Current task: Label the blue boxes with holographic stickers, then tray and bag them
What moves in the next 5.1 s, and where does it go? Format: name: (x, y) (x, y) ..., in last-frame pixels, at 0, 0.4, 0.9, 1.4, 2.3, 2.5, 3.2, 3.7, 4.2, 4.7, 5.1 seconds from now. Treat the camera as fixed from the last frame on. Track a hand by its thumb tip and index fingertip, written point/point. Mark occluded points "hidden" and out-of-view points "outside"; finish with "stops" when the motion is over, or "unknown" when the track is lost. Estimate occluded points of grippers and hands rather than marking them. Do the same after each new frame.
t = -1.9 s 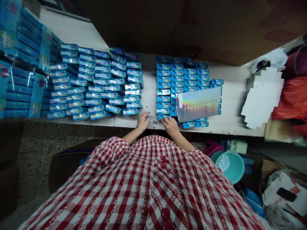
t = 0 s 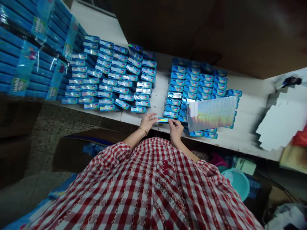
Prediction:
holographic sticker sheet: (212, 113) (212, 113) (212, 113) (212, 113) (213, 116) (209, 117) (209, 117) (209, 117) (210, 118) (211, 118) (210, 120)
holographic sticker: hidden hidden hidden hidden (204, 111) (197, 110) (168, 107) (169, 107) hidden hidden hidden
holographic sticker: hidden hidden hidden hidden hidden hidden hidden hidden hidden (203, 110) (196, 107)
left hand: (159, 119)/(156, 114) (159, 119)/(157, 115) (157, 118)/(157, 117) (162, 119)/(160, 115) (191, 103)/(192, 103) (183, 101)/(185, 101) (164, 105)/(163, 101) (162, 106)/(164, 102) (177, 107)/(178, 101) (192, 105)/(192, 105) (189, 101)/(189, 99)
right hand: (169, 120)/(169, 120) (169, 120)/(168, 121) (170, 121)/(170, 121) (172, 127)/(169, 120) (208, 113)/(204, 113) (205, 113)/(203, 115) (174, 108)/(173, 109) (176, 110)/(175, 107) (196, 111)/(192, 104) (206, 112)/(202, 111) (205, 108)/(204, 110)

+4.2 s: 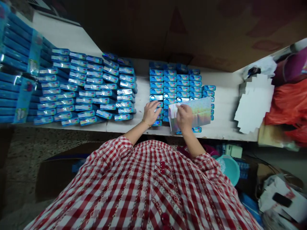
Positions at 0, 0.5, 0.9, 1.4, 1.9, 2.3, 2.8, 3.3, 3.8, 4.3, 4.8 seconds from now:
holographic sticker: hidden (184, 108) (175, 107) (153, 109) (153, 105) (154, 108) hidden hidden hidden hidden hidden
holographic sticker: hidden hidden hidden hidden hidden hidden (188, 108) (194, 108) (161, 103) (154, 103) (153, 99)
left hand: (160, 109)/(161, 103) (174, 105)/(174, 105) (168, 102)/(169, 100) (150, 108)/(147, 102) (149, 104)/(148, 99) (147, 110)/(151, 105) (177, 105)/(177, 103) (176, 101)/(176, 100) (156, 102)/(154, 99) (150, 99)/(149, 99) (149, 98)/(147, 94)
right hand: (177, 110)/(173, 104) (186, 109)/(184, 109) (182, 107)/(182, 109) (157, 105)/(159, 108) (159, 104)/(158, 105) (158, 110)/(157, 103) (190, 105)/(188, 101) (196, 108)/(194, 110) (167, 100)/(168, 102) (158, 100)/(159, 102) (159, 97)/(158, 98)

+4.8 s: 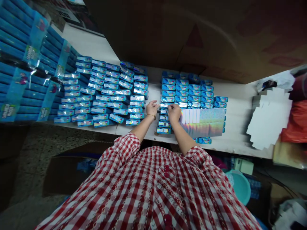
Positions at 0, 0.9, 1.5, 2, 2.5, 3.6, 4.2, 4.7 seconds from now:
holographic sticker: hidden (202, 114) (205, 113) (208, 118) (172, 107) (165, 100) hidden hidden
left hand: (159, 105)/(158, 101) (191, 111)/(191, 111) (191, 110)/(191, 111) (188, 110)/(189, 109) (169, 106)/(167, 102) (158, 103)/(161, 98) (198, 113)/(195, 110) (198, 110)/(195, 110)
right hand: (170, 105)/(169, 106) (204, 111)/(200, 107) (209, 113)/(205, 107) (213, 117)/(209, 119) (180, 104)/(178, 106) (172, 103)/(169, 98) (213, 111)/(210, 108) (215, 119)/(211, 119)

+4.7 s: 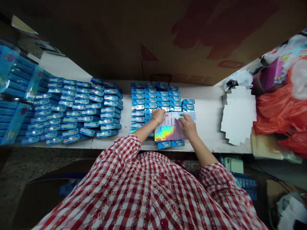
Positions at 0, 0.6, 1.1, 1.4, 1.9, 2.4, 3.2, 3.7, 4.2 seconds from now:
holographic sticker sheet: (175, 127) (175, 126) (175, 126) (175, 126) (175, 126) (173, 127) (168, 121) stops
holographic sticker: (177, 119) (153, 114) (135, 103) (135, 102) (136, 105) hidden hidden hidden hidden
holographic sticker: hidden hidden hidden hidden hidden (181, 117) (162, 106) (138, 104) (133, 100)
left hand: (167, 114)/(166, 114) (149, 116)/(150, 112) (129, 103)/(129, 99) (131, 102)/(130, 98) (130, 108)/(135, 104) (165, 116)/(164, 114) (153, 104)/(156, 103) (136, 103)/(135, 100) (131, 99)/(130, 97)
right hand: (179, 121)/(177, 121) (156, 115)/(159, 115) (138, 101)/(139, 103) (139, 100)/(140, 102) (140, 105)/(138, 101) (183, 112)/(181, 109) (166, 103)/(167, 104) (140, 99)/(144, 100) (135, 97)/(138, 98)

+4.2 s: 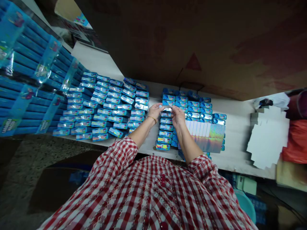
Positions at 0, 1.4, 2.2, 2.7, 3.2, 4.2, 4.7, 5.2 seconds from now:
holographic sticker: hidden hidden (229, 132) (193, 117) (167, 102) (166, 98) hidden hidden
left hand: (165, 107)/(163, 104) (182, 111)/(183, 108) (197, 125)/(196, 124) (190, 124)/(188, 114) (161, 100)/(162, 101) (159, 101)/(162, 98) (204, 129)/(201, 126) (203, 127)/(200, 128)
right hand: (172, 106)/(173, 106) (198, 114)/(194, 108) (230, 137)/(226, 137) (198, 117)/(199, 120) (167, 101)/(173, 103) (172, 101)/(169, 97) (225, 126)/(220, 121) (220, 135)/(215, 132)

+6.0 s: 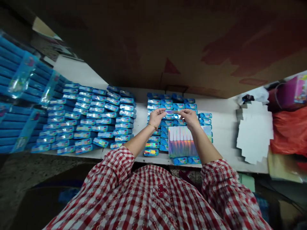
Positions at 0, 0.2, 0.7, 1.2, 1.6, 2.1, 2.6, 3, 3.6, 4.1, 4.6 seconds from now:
holographic sticker sheet: (190, 141) (190, 141) (190, 141) (190, 141) (190, 141) (190, 141) (189, 141) (190, 141) (190, 141) (189, 140) (202, 141)
row of small blue boxes: (153, 125) (153, 125) (153, 125) (153, 125) (152, 125) (145, 125) (138, 128) (139, 125) stops
small blue box: (154, 95) (154, 95) (154, 95) (154, 95) (154, 95) (154, 95) (154, 95) (154, 95) (147, 98) (141, 96) (141, 96)
holographic sticker: (172, 112) (157, 104) (150, 95) (151, 94) (152, 96) (152, 96) (152, 96) (152, 96) hidden hidden hidden
left hand: (167, 112)/(166, 108) (152, 103)/(151, 99) (145, 94)/(144, 90) (145, 98)/(149, 95) (160, 111)/(160, 102) (153, 114)/(153, 104) (152, 123)/(151, 112) (170, 123)/(169, 115) (161, 103)/(157, 96) (198, 127)/(196, 128) (206, 125)/(204, 125)
right hand: (177, 111)/(179, 113) (163, 101)/(164, 104) (156, 95)/(156, 96) (156, 98)/(154, 95) (151, 132)/(155, 121) (133, 141)/(142, 128) (166, 144)/(170, 136) (219, 153)/(217, 148) (218, 147)/(214, 143) (207, 129)/(204, 126) (227, 136)/(223, 135)

